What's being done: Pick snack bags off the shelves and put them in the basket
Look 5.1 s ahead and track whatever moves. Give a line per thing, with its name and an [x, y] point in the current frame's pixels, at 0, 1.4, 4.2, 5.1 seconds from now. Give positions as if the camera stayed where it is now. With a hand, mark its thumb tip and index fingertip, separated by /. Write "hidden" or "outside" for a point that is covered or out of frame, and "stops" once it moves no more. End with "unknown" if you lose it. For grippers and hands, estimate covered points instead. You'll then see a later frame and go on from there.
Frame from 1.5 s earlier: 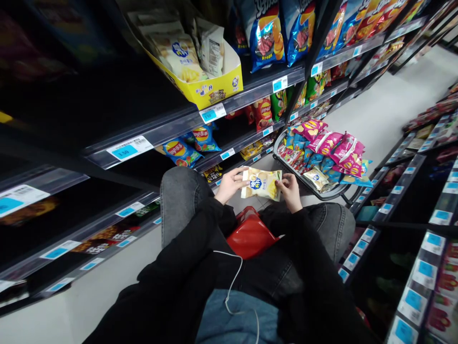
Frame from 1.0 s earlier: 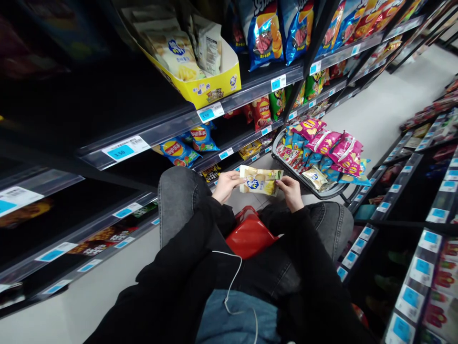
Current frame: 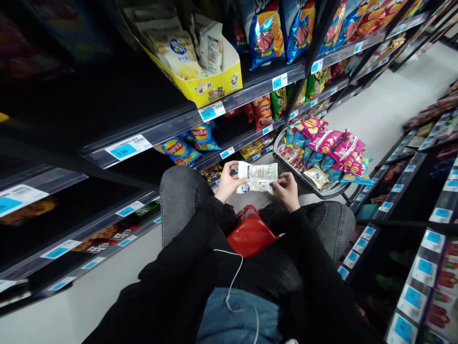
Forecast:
small cream-yellow snack bag with blue logo: [258, 178] [264, 183] [331, 182] [331, 182]
small cream-yellow snack bag with blue logo: [180, 54] [180, 54] [198, 31] [251, 179]
left hand: [249, 180]/[241, 167] [253, 179]/[254, 179] [177, 13]/[176, 11] [237, 175]/[243, 168]
right hand: [272, 183]/[277, 177] [277, 183]/[278, 186] [276, 189]/[279, 190] [267, 184]/[268, 177]

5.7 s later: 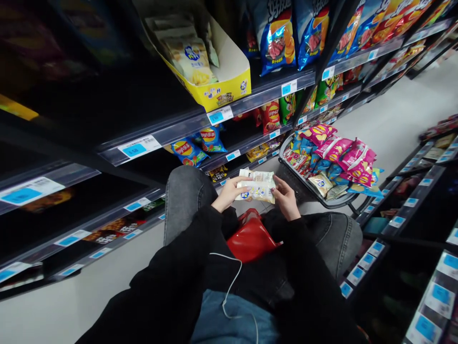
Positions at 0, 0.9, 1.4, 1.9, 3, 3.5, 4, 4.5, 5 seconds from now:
left hand: [252, 189]/[253, 180] [252, 188]/[248, 187] [250, 192]/[248, 189] [252, 193]/[248, 190] [249, 190]/[249, 188] [244, 183]/[246, 176] [251, 190]/[250, 180] [250, 187]/[247, 179] [249, 190]/[250, 186]
right hand: [272, 189]/[273, 178] [265, 193]/[268, 189] [271, 194]/[270, 191] [270, 192]/[274, 196] [276, 190]/[277, 189] [274, 190]/[273, 192] [273, 189]/[273, 187] [274, 188]/[277, 193] [277, 189]/[275, 188]

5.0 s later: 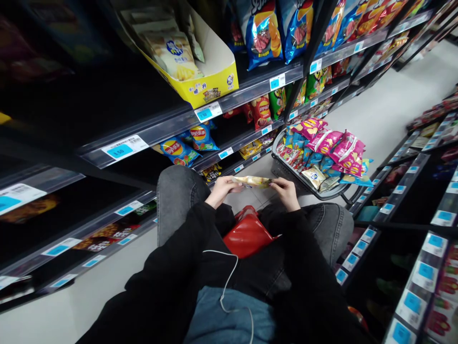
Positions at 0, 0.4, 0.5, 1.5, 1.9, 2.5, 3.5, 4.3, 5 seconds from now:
small cream-yellow snack bag with blue logo: [253, 182] [253, 183] [252, 182] [322, 173] [313, 171] [319, 176] stops
small cream-yellow snack bag with blue logo: [174, 55] [174, 55] [174, 55] [174, 55] [174, 55] [174, 55] [177, 39] [257, 181] [255, 176]
left hand: [242, 186]/[243, 182] [242, 182]/[239, 178] [242, 183]/[237, 175] [241, 180]/[239, 180] [242, 183]/[240, 182] [240, 179]/[239, 177] [183, 26]/[163, 26] [249, 184]/[250, 179] [248, 182]/[249, 169]
right hand: [269, 183]/[268, 183] [267, 183]/[270, 183] [265, 184]/[268, 180] [312, 176]/[312, 177] [317, 179]/[319, 177] unknown

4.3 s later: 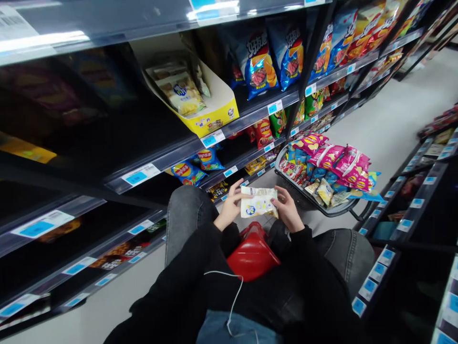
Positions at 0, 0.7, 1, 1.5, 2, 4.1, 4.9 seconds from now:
small cream-yellow snack bag with blue logo: [258, 202] [257, 196] [257, 196] [256, 196] [255, 196] [260, 217] [261, 194]
left hand: [251, 204]/[252, 200] [250, 202]/[252, 188] [250, 201]/[251, 190] [250, 202]/[246, 194] [249, 200]/[246, 196] [256, 211]/[259, 196] [253, 202]/[252, 182]
right hand: [271, 200]/[274, 187] [270, 197]/[273, 190] [270, 199]/[274, 189] [272, 197]/[278, 186] [269, 200]/[270, 193] [263, 206]/[264, 199] unknown

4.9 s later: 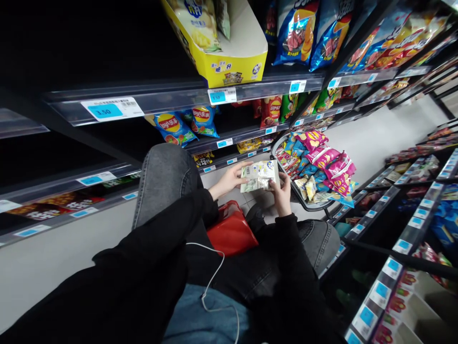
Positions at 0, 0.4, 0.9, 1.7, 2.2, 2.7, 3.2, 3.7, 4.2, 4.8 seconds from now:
small cream-yellow snack bag with blue logo: [260, 176] [260, 178] [258, 176] [256, 181] [259, 183] [257, 181] [256, 185] [259, 186] [257, 179] [259, 177]
left hand: [251, 182]/[252, 162] [251, 184]/[253, 172] [248, 176]/[248, 173] [248, 173]/[242, 177] [250, 178]/[252, 173] [248, 173]/[240, 179] [248, 177]/[243, 175] [249, 180]/[246, 177] [247, 177]/[242, 163] [249, 175]/[239, 180]

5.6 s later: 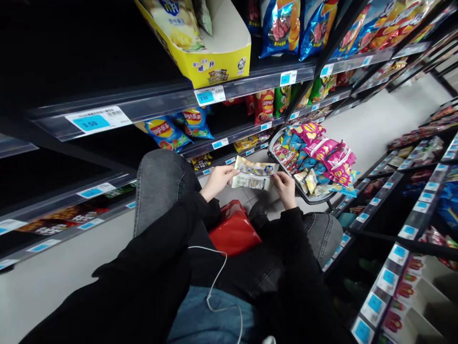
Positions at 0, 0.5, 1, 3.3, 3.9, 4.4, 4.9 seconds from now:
small cream-yellow snack bag with blue logo: [254, 174] [255, 178] [257, 173] hidden [313, 183] stops
small cream-yellow snack bag with blue logo: [172, 18] [172, 18] [172, 18] [172, 18] [172, 18] [168, 12] [223, 119]
left hand: [242, 172]/[236, 180] [245, 179]/[241, 166] [244, 177]/[236, 177] [238, 179]/[235, 177] unknown

